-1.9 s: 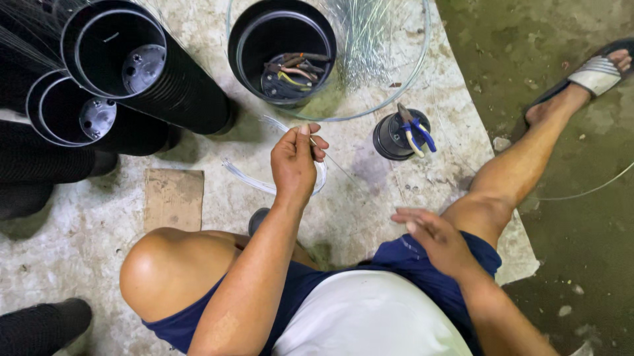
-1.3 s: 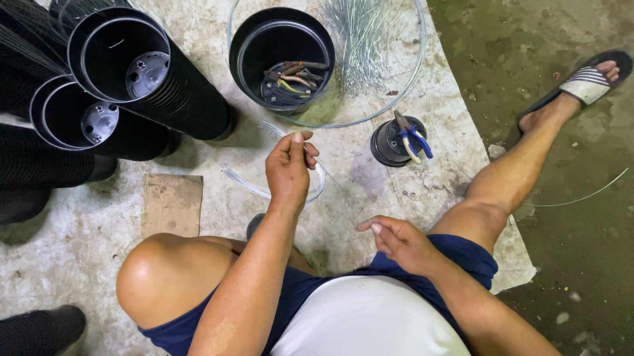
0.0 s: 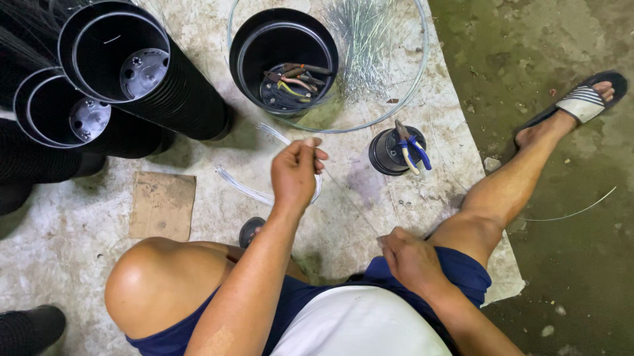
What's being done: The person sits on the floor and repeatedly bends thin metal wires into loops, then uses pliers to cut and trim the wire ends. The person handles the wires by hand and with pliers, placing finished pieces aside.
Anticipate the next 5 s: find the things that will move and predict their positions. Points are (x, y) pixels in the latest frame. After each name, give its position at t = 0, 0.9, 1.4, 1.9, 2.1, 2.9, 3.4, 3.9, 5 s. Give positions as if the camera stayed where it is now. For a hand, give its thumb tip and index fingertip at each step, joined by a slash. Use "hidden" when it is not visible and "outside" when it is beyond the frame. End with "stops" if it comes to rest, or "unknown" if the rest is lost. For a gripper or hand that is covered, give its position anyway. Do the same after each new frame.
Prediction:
single thin metal wire: (352, 203) (392, 108) (383, 113) (383, 113) (383, 113) hidden hidden hidden hidden
small bunch of thin metal wires: hidden hidden hidden hidden (342, 198) (416, 219) (368, 220) (384, 258) (335, 152)
left hand: (311, 141)/(322, 142) (290, 136)/(269, 115) (267, 139)/(255, 118) (287, 144)/(279, 124) (293, 146)/(287, 128) (360, 178)/(335, 166) (288, 151)/(294, 136) (312, 151)/(321, 143) (332, 154)/(342, 151)
right hand: (384, 245)/(384, 244) (388, 74)/(393, 80) (334, 184)/(335, 188) (325, 187)/(328, 189) (340, 186)/(340, 188) (462, 203)/(456, 199) (407, 230)/(403, 219) (408, 215)/(404, 196) (385, 203)/(384, 193)

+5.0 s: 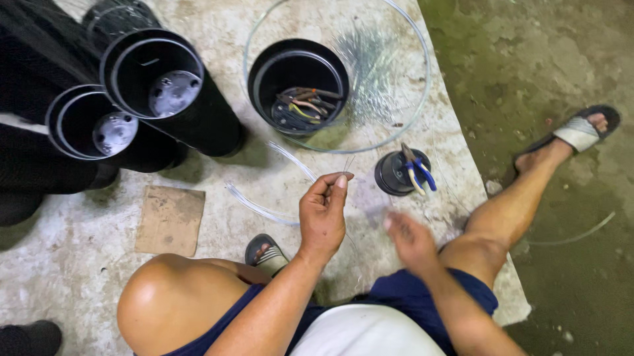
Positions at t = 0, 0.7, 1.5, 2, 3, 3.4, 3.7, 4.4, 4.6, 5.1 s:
blue and cream handled pliers: (416, 167) (414, 169) (412, 213) (413, 213) (420, 171) (413, 163) (417, 167) stops
small bunch of thin metal wires: (346, 178) (368, 189) (382, 193) (380, 196) (373, 199) (356, 203) (356, 199) (365, 195) (363, 197) (317, 204)
left hand: (344, 180)/(352, 177) (366, 199)/(377, 181) (374, 208)/(387, 188) (376, 211)/(387, 191) (374, 207)/(381, 197) (363, 198)/(368, 195) (361, 195)/(367, 191) (361, 198)/(367, 194) (360, 199)/(368, 195) (307, 170)/(317, 167)
right hand: (388, 226)/(387, 217) (410, 182)/(428, 169) (400, 226)/(395, 218) (401, 220)/(406, 220) (414, 179)/(432, 172) (406, 176)/(424, 163) (393, 180)/(394, 167) (375, 188)/(378, 177) (372, 190)/(376, 179) (331, 242)/(335, 217)

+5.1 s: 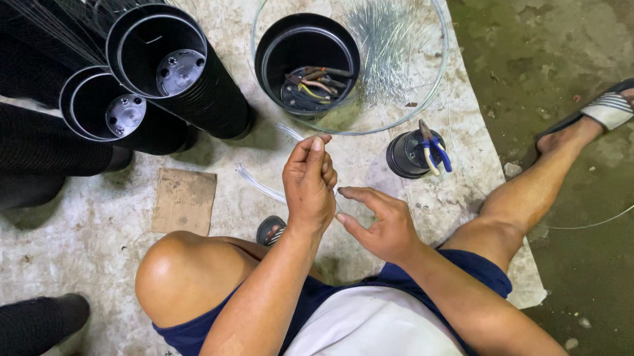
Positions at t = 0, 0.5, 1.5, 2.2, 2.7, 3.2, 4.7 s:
small bunch of thin metal wires: (329, 178) (340, 193) (372, 197) (402, 210) (407, 208) (406, 215) (412, 217)
left hand: (318, 144)/(329, 141) (317, 142)/(328, 139) (273, 135)/(282, 133) (311, 137)/(281, 115) (405, 211)/(407, 200) (408, 216)/(408, 214) (409, 218)/(401, 220)
right hand: (344, 217)/(347, 192) (353, 203)/(353, 196) (446, 223)/(454, 220) (415, 216)/(412, 216) (409, 214)/(408, 214) (409, 224)/(408, 223) (412, 225)/(410, 225)

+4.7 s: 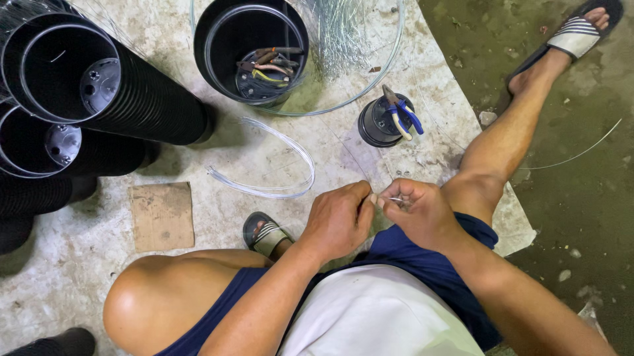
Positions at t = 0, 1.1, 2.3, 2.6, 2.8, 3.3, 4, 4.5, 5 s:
small bunch of thin metal wires: (378, 198) (395, 210) (390, 206) (384, 205) (382, 211) (386, 201) (398, 209) (472, 172) (531, 113)
left hand: (371, 200)/(365, 204) (388, 216)/(380, 218) (376, 216)/(380, 211) (378, 209)/(373, 219) (379, 211)/(378, 225) (378, 210)/(383, 193) (389, 219)/(390, 219) (382, 210)/(388, 202) (364, 196)/(341, 149)
right hand: (382, 205)/(381, 205) (403, 216)/(396, 218) (396, 211)/(393, 211) (389, 215)/(390, 209) (390, 220)/(392, 215) (396, 205)/(396, 200) (407, 199)/(426, 216) (537, 137)/(533, 149) (555, 105)/(553, 118)

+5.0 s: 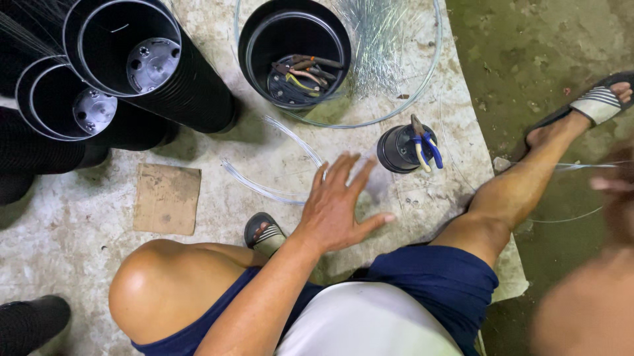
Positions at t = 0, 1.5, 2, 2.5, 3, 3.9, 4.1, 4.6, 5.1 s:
small bunch of thin metal wires: (565, 166) (327, 136) (332, 134) (335, 135) (332, 135) (362, 165) (371, 175) (391, 180) (397, 175)
left hand: (389, 214)/(376, 164) (320, 147)/(332, 142) (326, 151)/(337, 147) (329, 153)/(340, 150) (326, 150)/(337, 146) (357, 170)/(362, 164) (364, 181)/(370, 173) (379, 191)/(386, 187) (377, 196)/(382, 184)
right hand: (590, 163)/(585, 175) (339, 99)/(342, 100) (338, 98)/(341, 99) (338, 97)/(341, 97) (352, 96)/(353, 97) (404, 181)/(414, 161) (387, 185)/(394, 166) (412, 176)/(409, 173) (420, 175)/(420, 176)

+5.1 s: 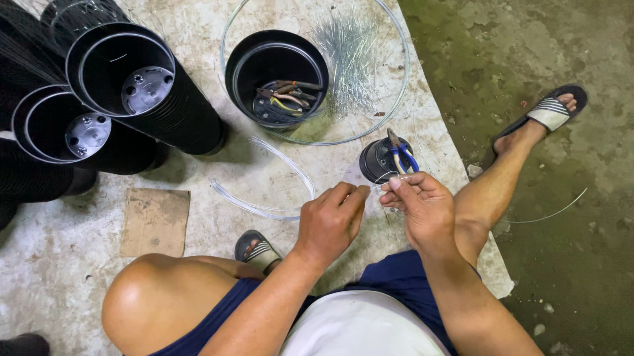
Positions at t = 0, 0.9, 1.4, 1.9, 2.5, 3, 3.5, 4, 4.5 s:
small bunch of thin metal wires: (378, 182) (382, 193) (381, 194) (380, 195) (378, 195) (370, 197) (373, 203) (386, 217) (381, 206)
left hand: (362, 200)/(366, 189) (369, 205)/(374, 196) (371, 205)/(374, 198) (372, 206)/(373, 201) (367, 207)/(373, 205) (364, 202)/(364, 196) (365, 210)/(366, 206) (374, 223)/(377, 219) (369, 215)/(372, 207)
right hand: (399, 182)/(398, 183) (393, 198)/(387, 196) (391, 201)/(385, 199) (387, 201)/(382, 200) (387, 202)/(386, 197) (372, 208)/(373, 201) (385, 209)/(380, 200) (385, 208)/(382, 211) (385, 216)/(382, 214)

